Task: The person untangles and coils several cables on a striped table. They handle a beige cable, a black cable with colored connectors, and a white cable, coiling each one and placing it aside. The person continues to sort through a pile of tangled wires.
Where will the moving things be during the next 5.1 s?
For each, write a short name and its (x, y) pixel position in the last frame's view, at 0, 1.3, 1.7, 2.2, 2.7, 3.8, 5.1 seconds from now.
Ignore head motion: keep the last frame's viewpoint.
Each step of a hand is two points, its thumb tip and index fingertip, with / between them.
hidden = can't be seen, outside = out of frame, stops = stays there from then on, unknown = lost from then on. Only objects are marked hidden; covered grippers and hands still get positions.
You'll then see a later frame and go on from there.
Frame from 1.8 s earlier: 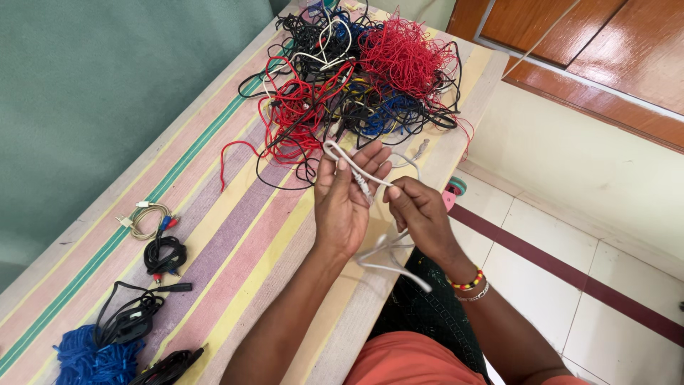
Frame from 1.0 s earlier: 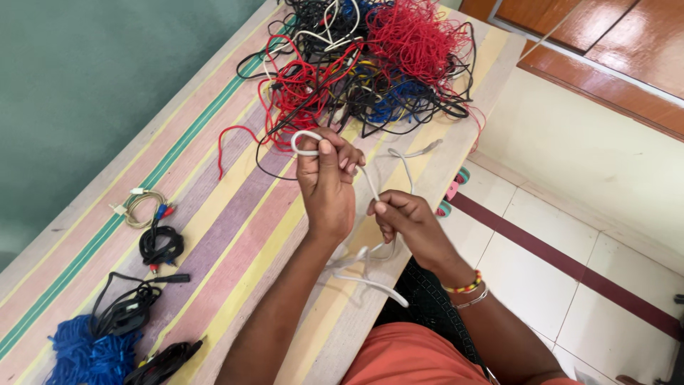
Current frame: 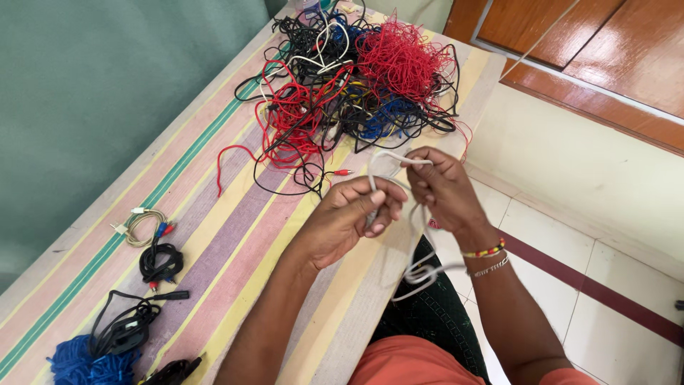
white cable: (398, 158) (397, 213) (419, 179) (389, 169) (401, 168) (362, 152) (375, 151)
left hand: (380, 191)/(397, 198) (380, 191)/(391, 193) (394, 208)/(392, 221) (361, 177)/(368, 199) (374, 183)/(373, 204) (235, 169)/(228, 179) (389, 190)/(382, 188)
right hand: (412, 168)/(404, 167) (433, 219)/(427, 210) (428, 176)/(430, 170) (434, 186)/(416, 168) (430, 230)/(434, 224) (566, 144)/(559, 161) (419, 200)/(401, 198)

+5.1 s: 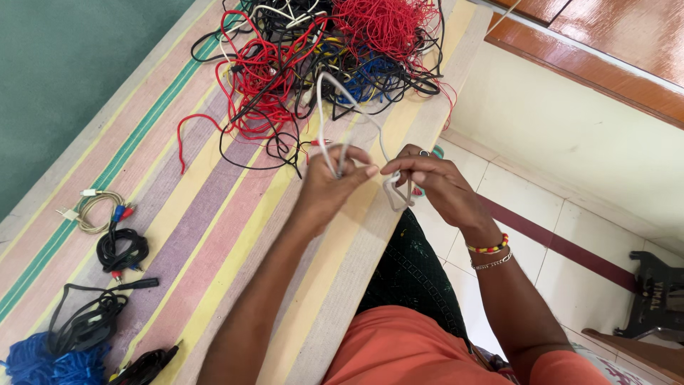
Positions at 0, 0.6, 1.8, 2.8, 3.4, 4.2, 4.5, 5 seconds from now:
white cable: (358, 123) (344, 152) (363, 166) (394, 173) (395, 173) (388, 186) (391, 171) (383, 176)
left hand: (374, 167)/(366, 164) (378, 167)/(376, 169) (393, 185)/(390, 186) (387, 177)/(377, 206) (375, 166)/(366, 195) (381, 204)/(402, 196) (385, 186)/(389, 180) (372, 177)/(367, 173)
right hand: (407, 177)/(387, 175) (393, 189)/(396, 175) (427, 190)/(417, 168) (392, 183)/(391, 174) (415, 175)/(412, 195) (413, 157)/(418, 186) (410, 154)/(416, 183) (406, 158)/(413, 188)

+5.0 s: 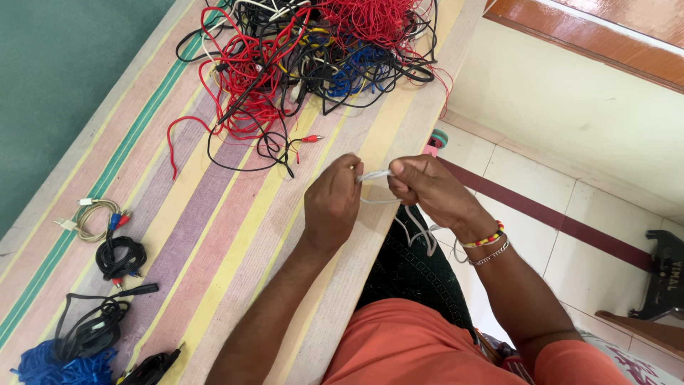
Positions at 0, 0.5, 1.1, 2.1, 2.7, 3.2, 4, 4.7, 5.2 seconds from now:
white cable: (376, 175) (378, 174) (329, 156) (384, 180) (382, 165) (307, 126) (347, 147) (372, 178) (378, 198)
left hand: (365, 177)/(359, 173) (370, 182)/(390, 186) (313, 149)/(326, 149) (394, 198)/(391, 198) (358, 187)/(367, 195) (263, 146)/(286, 153) (309, 148)/(325, 155) (379, 183)/(371, 169) (392, 240)/(389, 200)
right hand: (399, 156)/(408, 187) (398, 140)/(404, 172) (369, 205)/(359, 207) (404, 194)/(399, 181) (404, 170)/(400, 171) (407, 178)/(407, 169) (385, 189)/(376, 187) (396, 225)/(403, 216) (406, 223)/(396, 216)

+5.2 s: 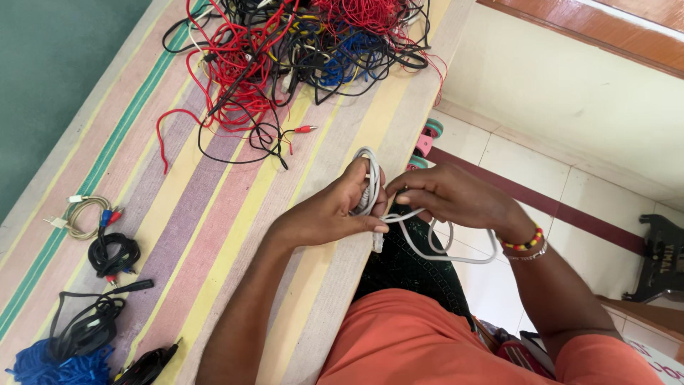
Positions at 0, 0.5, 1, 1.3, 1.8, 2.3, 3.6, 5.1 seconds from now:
white cable: (372, 187) (369, 185) (363, 164) (362, 158) (357, 157) (357, 158) (363, 154) (371, 169)
left hand: (386, 230)/(383, 189) (380, 217)/(377, 185) (379, 186)/(366, 169) (369, 175)/(358, 168) (365, 181)/(355, 158) (374, 181)/(356, 164) (374, 176)/(362, 157) (372, 186)/(378, 179)
right hand: (400, 212)/(390, 205) (431, 158)/(425, 179) (463, 200)/(457, 200) (481, 184)/(473, 184) (382, 217)/(381, 218) (387, 200)/(390, 197) (426, 175)/(417, 157) (399, 166)/(387, 183)

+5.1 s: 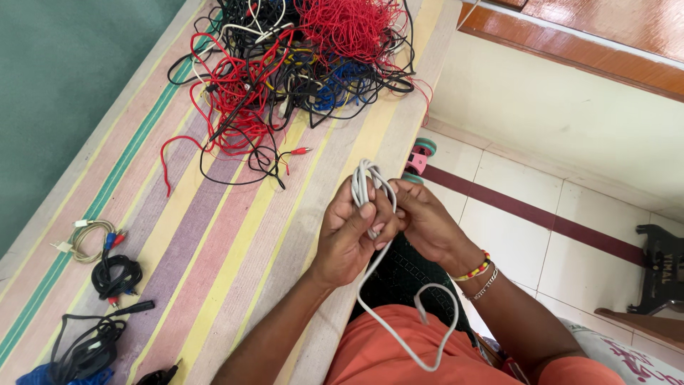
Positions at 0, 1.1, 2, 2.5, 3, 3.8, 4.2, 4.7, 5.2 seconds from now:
white cable: (367, 187) (369, 185) (385, 205) (393, 211) (378, 193) (368, 197) (351, 183) (352, 191) (347, 189)
left hand: (368, 203)/(373, 197) (382, 196)/(374, 181) (376, 204)/(391, 205) (379, 214)/(388, 219) (370, 191)/(377, 196) (360, 181)/(364, 171) (339, 168)/(344, 160) (338, 166)/(347, 159) (332, 164)/(341, 158)
right hand: (393, 184)/(382, 200) (407, 210)/(418, 201) (400, 188)/(391, 203) (407, 189)/(403, 189) (391, 189)/(386, 182) (374, 193)/(377, 163) (423, 212)/(429, 201) (423, 223)/(409, 217) (364, 292)/(351, 261)

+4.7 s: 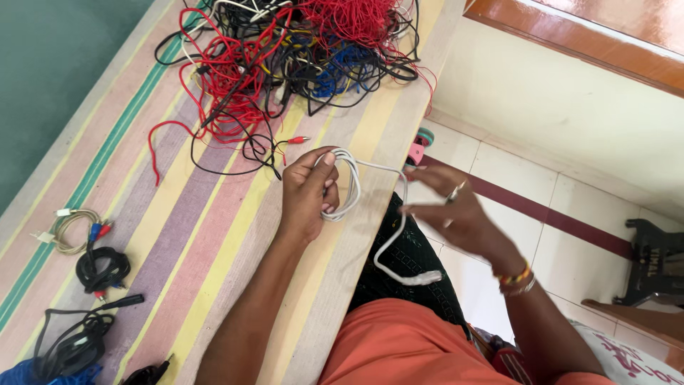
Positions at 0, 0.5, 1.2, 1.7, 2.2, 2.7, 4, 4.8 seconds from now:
white cable: (344, 182) (339, 180) (352, 184) (355, 185) (354, 189) (344, 179) (333, 166) (331, 172)
left hand: (330, 156)/(339, 149) (324, 154)/(334, 148) (337, 159)/(347, 153) (342, 162)/(353, 156) (343, 163)/(353, 156) (332, 160)/(339, 153) (319, 156)/(318, 143) (315, 152)/(320, 142)
right hand: (417, 215)/(403, 209) (355, 284)/(344, 253) (389, 201)/(383, 197) (375, 194)/(370, 189) (373, 207)/(368, 154) (348, 250)/(347, 241) (388, 231)/(378, 213) (358, 270)/(353, 256)

